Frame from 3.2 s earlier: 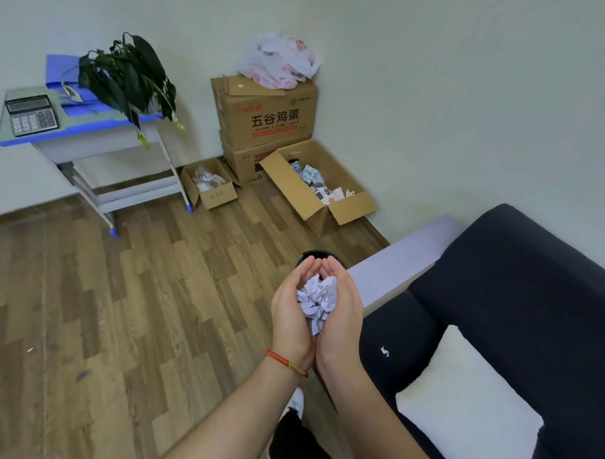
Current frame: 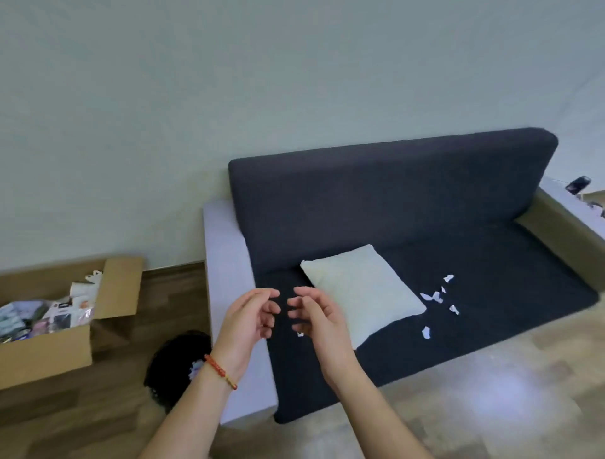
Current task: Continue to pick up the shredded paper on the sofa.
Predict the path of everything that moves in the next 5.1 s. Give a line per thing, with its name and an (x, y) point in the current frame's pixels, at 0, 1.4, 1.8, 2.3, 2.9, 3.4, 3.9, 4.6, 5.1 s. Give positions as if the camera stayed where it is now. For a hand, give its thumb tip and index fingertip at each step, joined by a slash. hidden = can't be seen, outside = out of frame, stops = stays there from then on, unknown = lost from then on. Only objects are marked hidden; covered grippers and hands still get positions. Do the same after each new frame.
white paper scraps: (426, 332) (426, 332) (426, 332) (427, 332) (429, 332) (425, 334) hidden hidden (460, 315)
left hand: (267, 305)/(279, 310) (502, 266)/(507, 269) (484, 252)/(488, 253) (446, 303)/(447, 304) (439, 329)/(430, 323) (431, 329)/(428, 327) (436, 327)/(433, 322) (448, 304)/(461, 308) (450, 300)/(462, 301)
right hand: (307, 303)/(294, 295) (568, 272)/(558, 269) (512, 264)/(507, 263) (465, 311)/(459, 301) (460, 311)/(458, 308) (458, 310)/(458, 308) (458, 309)/(458, 307) (466, 311)/(462, 304) (470, 297)/(465, 294)

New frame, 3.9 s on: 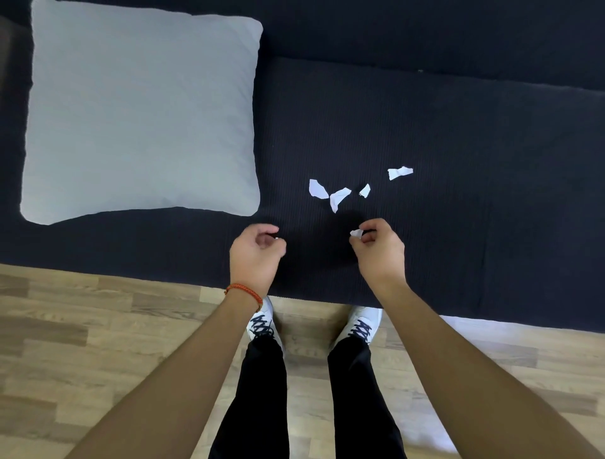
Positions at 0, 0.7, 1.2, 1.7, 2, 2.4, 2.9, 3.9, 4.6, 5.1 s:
white paper scraps: hidden hidden (307, 250) (295, 249) (289, 251) (299, 249) (294, 236) (275, 242) (272, 250) (284, 250)
white paper scrap: (356, 233) (306, 241) hidden hidden hidden hidden hidden hidden hidden hidden
white paper scrap: (365, 191) (365, 191) (365, 191) (365, 191) (366, 189) (329, 204) (302, 228) hidden hidden hidden
white paper scrap: (338, 198) (338, 198) (338, 198) (338, 198) (338, 198) (338, 198) (338, 198) (330, 180) hidden hidden
left hand: (274, 244)/(276, 233) (293, 217)/(304, 239) (298, 211)/(307, 227) (282, 216)/(305, 213) (274, 222)/(297, 218) (285, 223)/(306, 218) (279, 210)/(298, 209) (257, 220)/(278, 213) (256, 229)/(275, 220) (270, 227)/(288, 221)
right hand: (356, 232)/(360, 229) (308, 249)/(307, 233) (339, 227)/(336, 215) (363, 194)/(371, 176) (366, 192)/(368, 185) (324, 219)/(332, 196) (311, 219)/(311, 213) (334, 187)/(328, 172) (329, 200)/(321, 180) (326, 188)/(317, 180)

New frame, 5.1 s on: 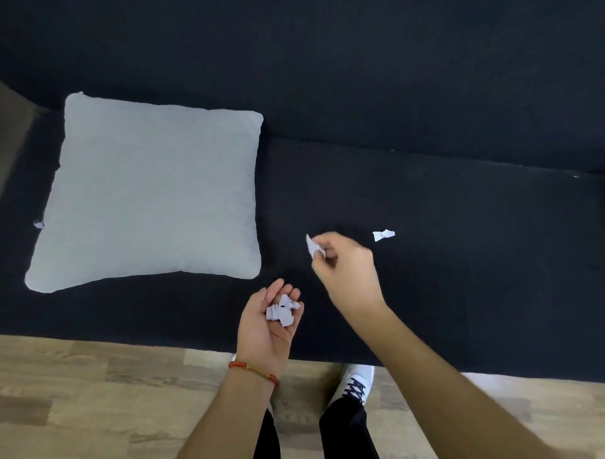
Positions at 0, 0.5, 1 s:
white paper scraps: (283, 310) (320, 293) (326, 293)
white paper scrap: (314, 247) (338, 291) hidden
left hand: (270, 289)/(287, 283) (308, 261)/(329, 259) (314, 265)/(325, 275)
right hand: (322, 253)/(314, 247) (339, 287)/(328, 279) (391, 241)/(382, 222)

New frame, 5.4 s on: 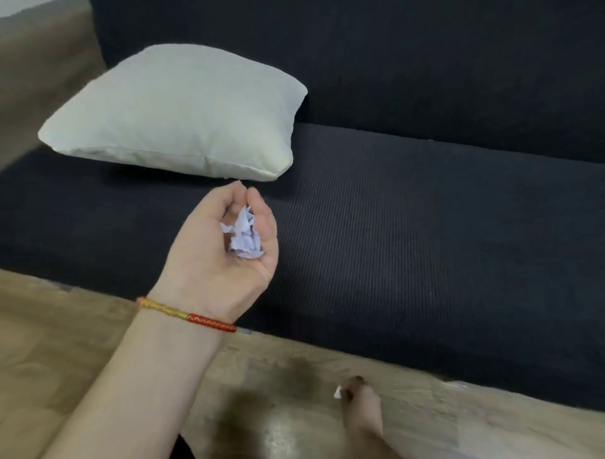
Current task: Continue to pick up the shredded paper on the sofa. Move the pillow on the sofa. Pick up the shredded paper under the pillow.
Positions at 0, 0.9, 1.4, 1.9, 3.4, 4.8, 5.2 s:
white square pillow: (180, 112) (180, 112) (180, 112) (201, 104) (469, 136) (445, 163) (445, 163)
white paper scraps: (244, 236) hidden outside (53, 27) (380, 86) (115, 46) (57, 74)

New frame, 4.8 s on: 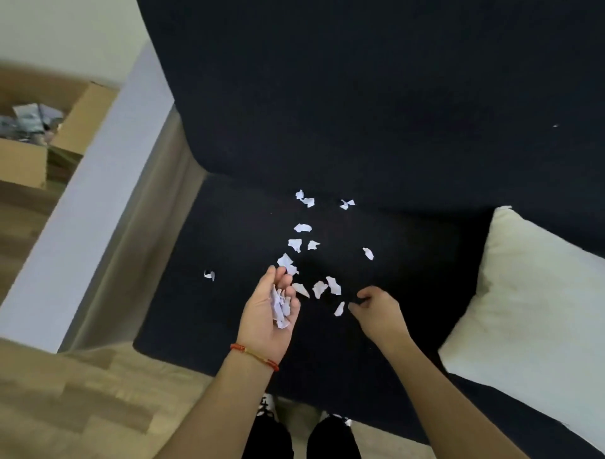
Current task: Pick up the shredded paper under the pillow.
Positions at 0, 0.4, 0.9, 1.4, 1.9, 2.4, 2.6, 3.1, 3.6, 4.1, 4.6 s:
white paper scraps: (280, 307) (225, 302) (231, 288) (232, 287) (251, 289) (238, 300) (223, 310) (213, 312) (217, 310) (217, 312) (213, 305)
white paper scrap: (334, 285) (334, 285) (328, 281) (331, 290) (245, 277) hidden hidden hidden hidden hidden hidden
white paper scrap: (320, 289) (320, 289) (320, 289) (320, 289) (320, 289) (320, 289) (320, 289) (311, 290) (291, 292) (296, 290) hidden
left hand: (279, 267)/(288, 270) (221, 272)/(235, 269) (229, 259)/(242, 256) (233, 258)/(245, 258) (246, 258)/(265, 258) (235, 265)/(246, 270) (221, 275)/(232, 279) (211, 278)/(220, 280) (213, 276)/(223, 279) (214, 278)/(224, 280) (212, 272)/(219, 274)
right hand: (352, 303)/(360, 294) (337, 304)/(343, 300) (331, 280)/(335, 270) (331, 288)/(335, 284) (246, 281)/(251, 276) (292, 275)/(294, 270) (310, 290)/(324, 282) (317, 290)/(316, 286) (297, 292)/(298, 281) (293, 295)/(298, 285) (282, 272)/(294, 260)

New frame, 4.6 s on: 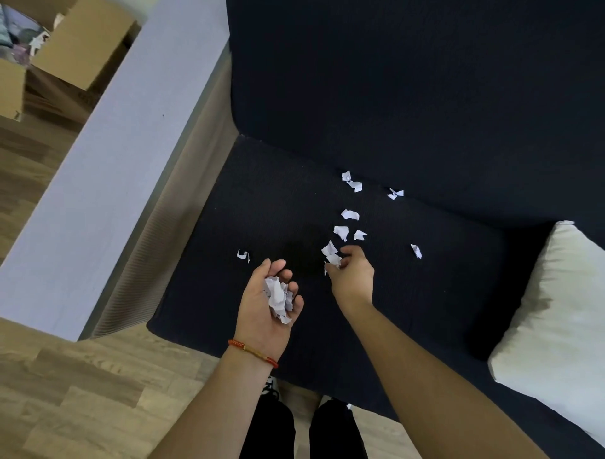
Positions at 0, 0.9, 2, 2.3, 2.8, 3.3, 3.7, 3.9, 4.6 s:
white paper scraps: (279, 299) (267, 300) (269, 294) (283, 291) (310, 288) (322, 290) (334, 284) (330, 285) (317, 288)
white paper scrap: (343, 275) (345, 262) (320, 238) stops
white paper scrap: (329, 249) (329, 249) (334, 247) (403, 253) (411, 256) (404, 256) hidden hidden hidden
white paper scrap: (416, 251) (416, 251) (416, 251) (410, 250) (418, 249) (409, 248) (342, 276) hidden hidden
left hand: (275, 259)/(287, 264) (263, 262)/(274, 265) (265, 256)/(275, 259) (280, 252)/(289, 256) (306, 251)/(317, 254) (319, 257)/(331, 259) (330, 254)/(346, 262) (336, 249)/(346, 256) (307, 258)/(318, 259)
right hand: (331, 262)/(343, 250) (337, 268)/(346, 259) (341, 249)/(340, 249) (413, 251)/(412, 243) (423, 252)/(420, 249) (412, 252)/(410, 250) (341, 275)/(332, 264) (339, 273)/(330, 264) (392, 256)/(396, 244)

